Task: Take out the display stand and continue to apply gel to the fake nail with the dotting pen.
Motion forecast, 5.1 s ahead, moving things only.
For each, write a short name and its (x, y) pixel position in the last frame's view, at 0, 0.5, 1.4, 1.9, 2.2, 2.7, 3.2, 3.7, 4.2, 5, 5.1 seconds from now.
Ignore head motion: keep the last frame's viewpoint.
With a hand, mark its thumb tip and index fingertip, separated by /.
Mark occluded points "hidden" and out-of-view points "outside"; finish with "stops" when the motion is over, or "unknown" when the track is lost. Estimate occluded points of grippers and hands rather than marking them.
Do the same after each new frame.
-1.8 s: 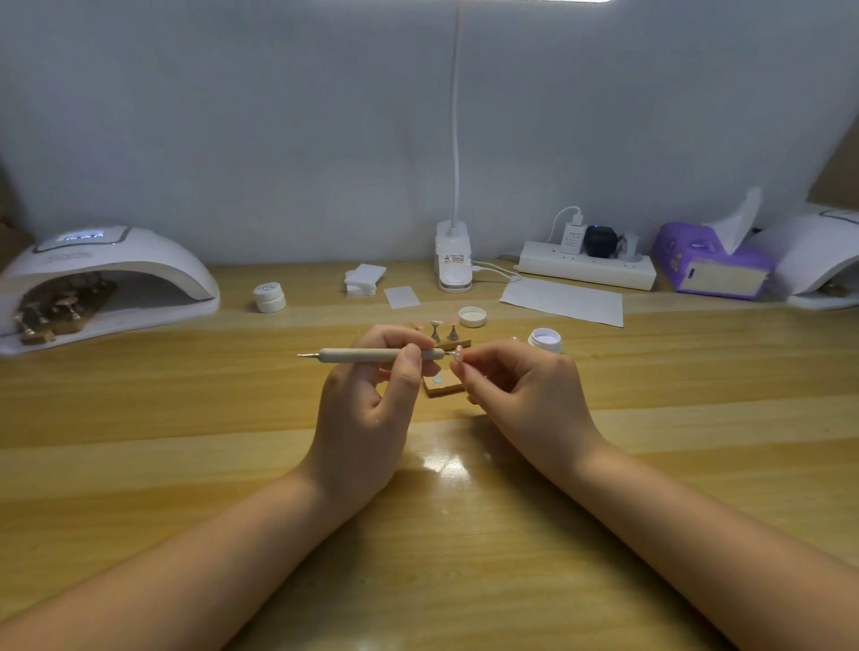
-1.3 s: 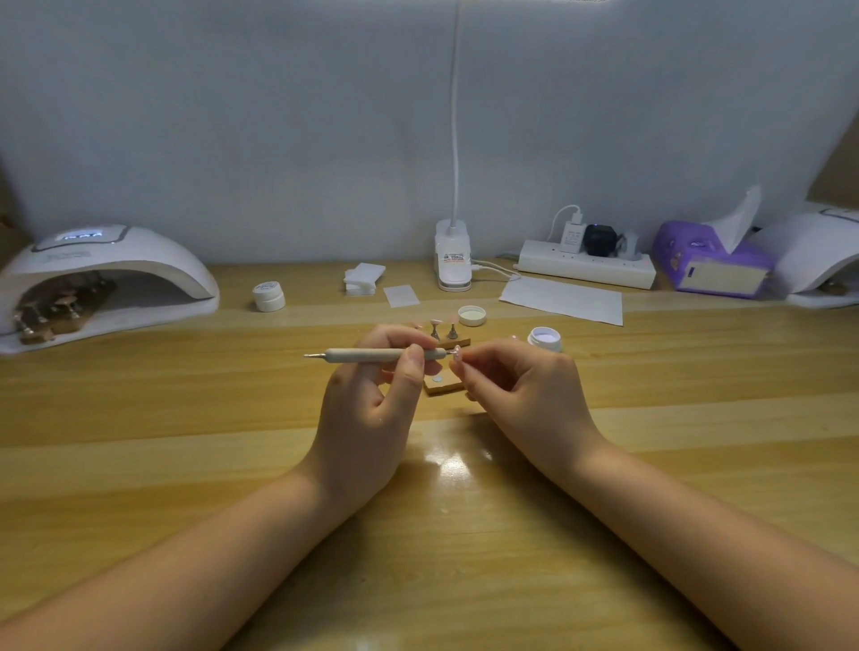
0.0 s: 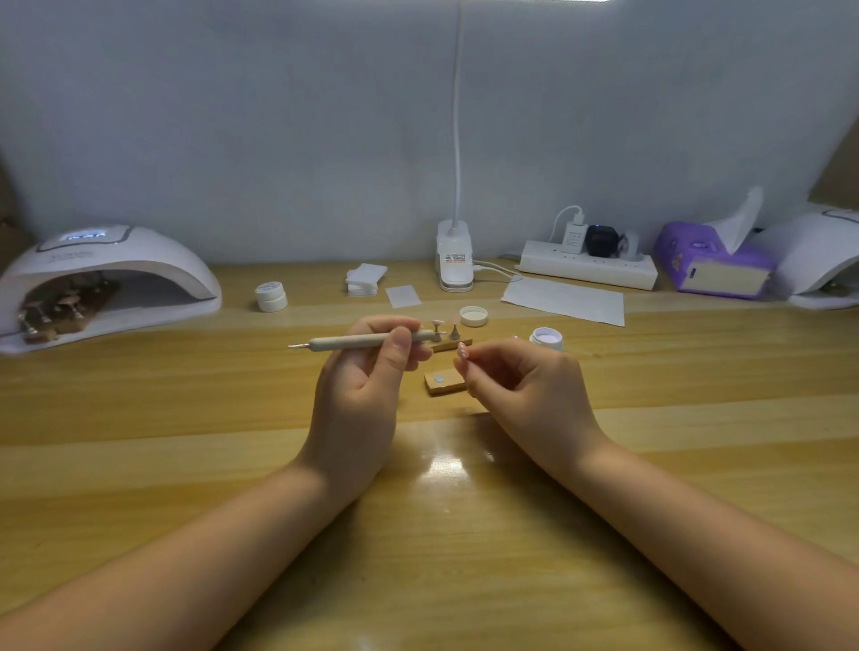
dotting pen: (366, 341) (360, 336) (350, 339) (351, 338) (362, 336) (382, 345) (363, 328) (360, 330) (361, 319) (349, 324) (348, 324)
open white gel jar: (546, 340) (546, 340) (546, 340) (554, 333) (485, 337) (454, 365) (459, 358) (463, 348) (559, 311) (566, 337) (567, 340)
fake nail on metal holder: (462, 353) (447, 371) (449, 379) stops
left hand: (407, 327)/(422, 328) (390, 325)/(416, 323) (374, 321)/(404, 324) (380, 324)/(408, 328) (400, 324)/(422, 324) (416, 337)/(429, 343) (398, 315)/(418, 324) (389, 322)/(407, 319) (384, 301)/(406, 310) (357, 299)/(384, 320) (359, 297)/(382, 319)
right hand: (460, 363)/(455, 356) (447, 370)/(443, 370) (543, 345)/(582, 292) (542, 339)/(585, 279) (473, 364)/(502, 270) (446, 394)/(466, 288) (451, 387)/(480, 281) (451, 374)/(490, 278) (542, 312)/(599, 265) (472, 357)/(490, 378) (458, 370)/(465, 375)

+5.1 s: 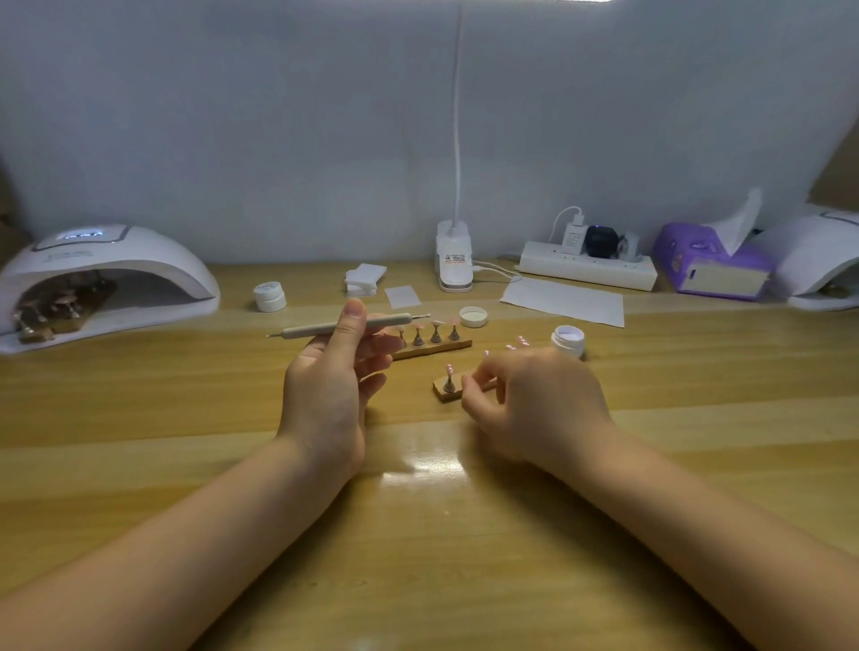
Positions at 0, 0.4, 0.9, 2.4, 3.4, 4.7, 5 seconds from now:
dotting pen: (348, 325) (352, 330) (356, 330) (378, 341) (373, 340) (377, 341) (369, 335)
fake nail on metal holder: (450, 380) (450, 375) (459, 359) stops
left hand: (359, 298)/(382, 320) (364, 304)/(387, 327) (368, 313)/(402, 329) (409, 333)/(423, 335) (404, 329)/(420, 331) (408, 330)/(424, 331) (403, 321)/(419, 330)
right hand: (458, 371)/(465, 376) (444, 372)/(441, 372) (458, 368)/(452, 366) (460, 370)/(454, 360) stops

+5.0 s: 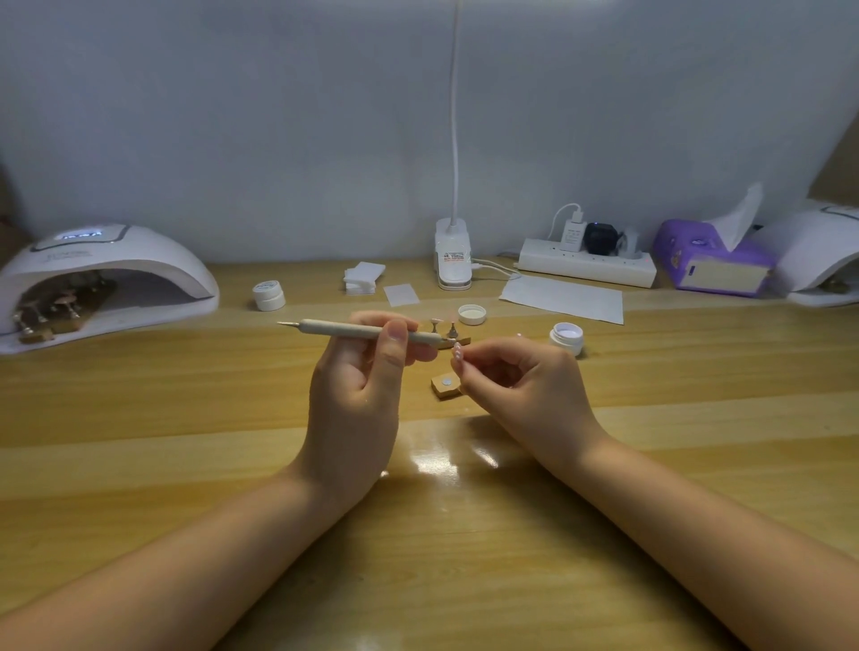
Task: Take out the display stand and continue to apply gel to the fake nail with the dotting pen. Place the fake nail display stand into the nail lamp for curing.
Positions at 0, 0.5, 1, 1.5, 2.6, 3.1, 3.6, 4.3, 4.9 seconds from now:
dotting pen: (366, 333) (339, 339) (342, 339) (340, 339) (330, 316) (618, 286) (671, 327) (636, 314) (630, 316)
wooden nail display stand: (447, 387) (447, 387) (447, 387) (447, 387) (516, 276) (829, 297) outside outside outside
fake nail on metal holder: (458, 353) (448, 371) (454, 371) (453, 376) (477, 248) hidden hidden hidden hidden
left hand: (400, 319)/(416, 327) (346, 315)/(388, 335) (350, 315)/(379, 334) (348, 316)/(376, 334) (337, 292)/(360, 304) (621, 263)/(655, 281) (674, 309)/(704, 330) (637, 293)/(664, 307) (631, 296)/(661, 310)
right hand: (458, 366)/(449, 351) (448, 375)/(441, 370) (453, 368)/(446, 360) (515, 345)/(543, 358) (554, 302)/(571, 303) (837, 319)/outside outside (851, 287)/outside outside

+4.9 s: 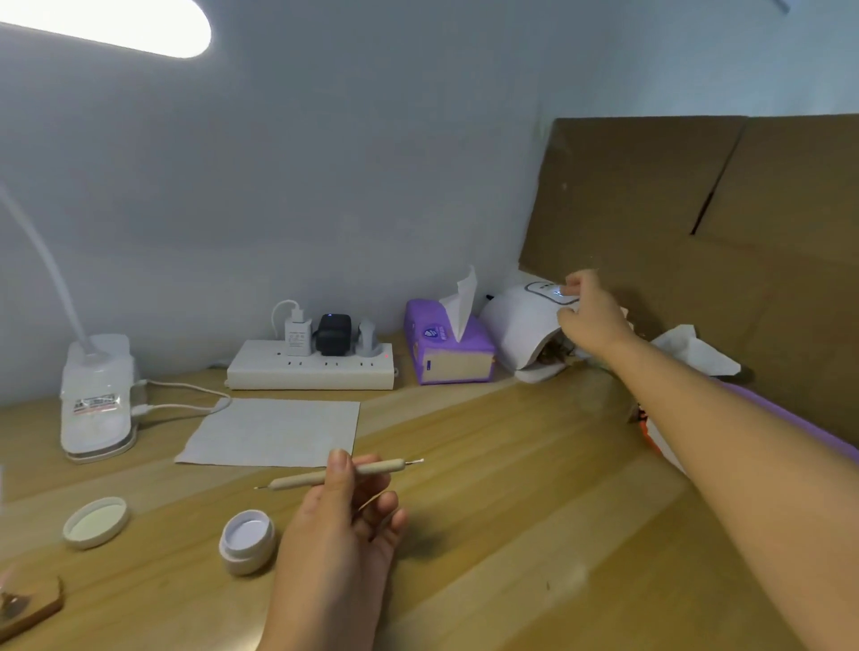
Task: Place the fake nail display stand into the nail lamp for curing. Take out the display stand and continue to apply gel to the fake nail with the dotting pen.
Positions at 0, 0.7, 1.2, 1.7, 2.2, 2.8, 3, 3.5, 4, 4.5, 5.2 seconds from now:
dotting pen: (340, 474) (339, 476) (342, 467) (159, 483) outside outside outside outside outside outside hidden
open white gel jar: (248, 542) (248, 542) (248, 542) (248, 542) (248, 542) (248, 542) (248, 542) (248, 542) (248, 542) (148, 567) outside
wooden nail display stand: (27, 608) (27, 608) (27, 608) (27, 608) (27, 608) outside outside hidden hidden hidden hidden
left hand: (338, 444)/(376, 455) (333, 446)/(373, 455) (344, 444)/(378, 453) (186, 458)/(224, 455) outside outside outside outside outside outside unknown
right hand: (565, 313)/(566, 285) (555, 307)/(532, 253) (556, 354)/(546, 324) (379, 461)/(380, 488) outside outside outside (84, 566)/(124, 492) (222, 614)/(276, 496) (107, 620)/(169, 538) outside

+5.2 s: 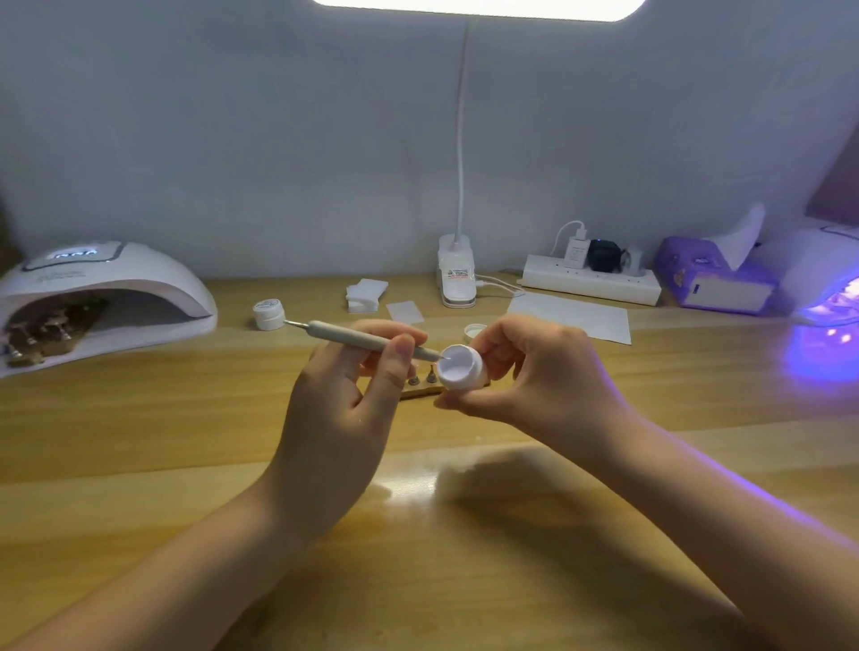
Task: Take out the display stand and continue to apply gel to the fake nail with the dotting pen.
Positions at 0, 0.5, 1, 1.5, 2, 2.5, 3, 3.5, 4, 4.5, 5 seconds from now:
dotting pen: (369, 341) (371, 342) (347, 325) (338, 331) (326, 347) (309, 363) (316, 354) (333, 354) (316, 358) (315, 348) (336, 352)
open white gel jar: (460, 368) (457, 370) (458, 367) (455, 368) (501, 348) (537, 365) stops
fake nail on metal holder: (396, 378) (396, 378) (396, 378) (396, 378) (396, 378) (396, 378) (396, 378) (392, 375) (389, 373) (433, 373) (433, 376)
left hand: (403, 337)/(421, 338) (409, 331)/(426, 339) (359, 301)/(397, 319) (349, 326)/(387, 317) (348, 338)/(373, 327) (329, 351)/(349, 340) (337, 345)/(351, 333) (348, 342)/(364, 332) (326, 343)/(342, 340) (322, 328)/(349, 348) (380, 345)/(383, 347)
right hand: (437, 409)/(465, 357) (432, 411)/(461, 358) (433, 407)/(462, 358) (431, 407)/(461, 360) (473, 362)/(510, 344) (521, 367)/(544, 343) (428, 365)/(440, 374) (388, 373)/(394, 367) (390, 361)/(398, 379) (432, 380)/(425, 376) (431, 379)/(429, 376)

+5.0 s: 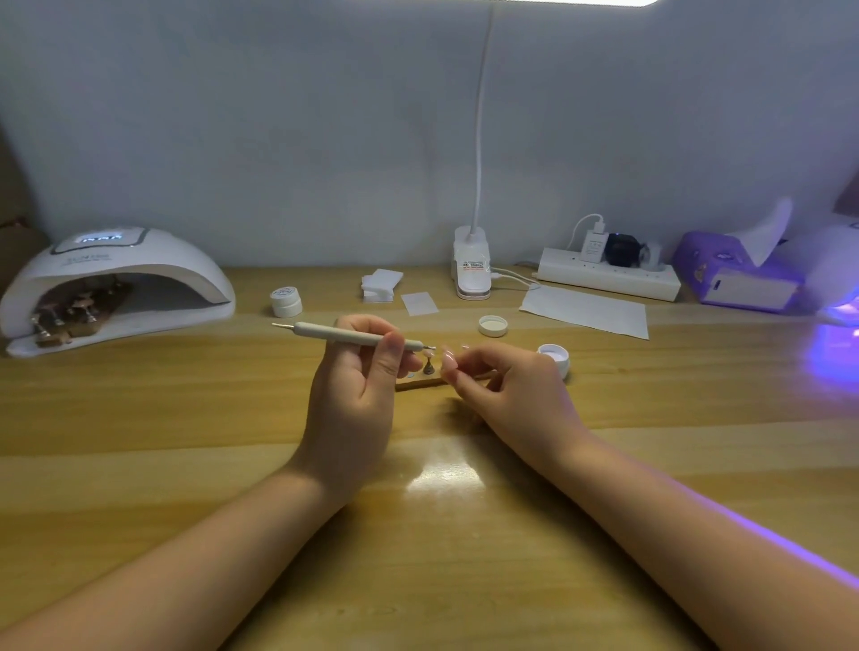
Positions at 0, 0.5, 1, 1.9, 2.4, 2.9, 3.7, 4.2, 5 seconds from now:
dotting pen: (354, 337) (367, 345) (366, 346) (368, 347) (370, 347) (365, 346) (367, 345) (356, 347) (364, 349)
left hand: (397, 331)/(400, 333) (407, 340)/(420, 339) (404, 340)/(416, 342) (406, 342)/(418, 343) (406, 341)/(418, 342) (404, 340)/(416, 339) (405, 338)/(417, 339) (396, 337)/(411, 336) (406, 345)/(419, 344)

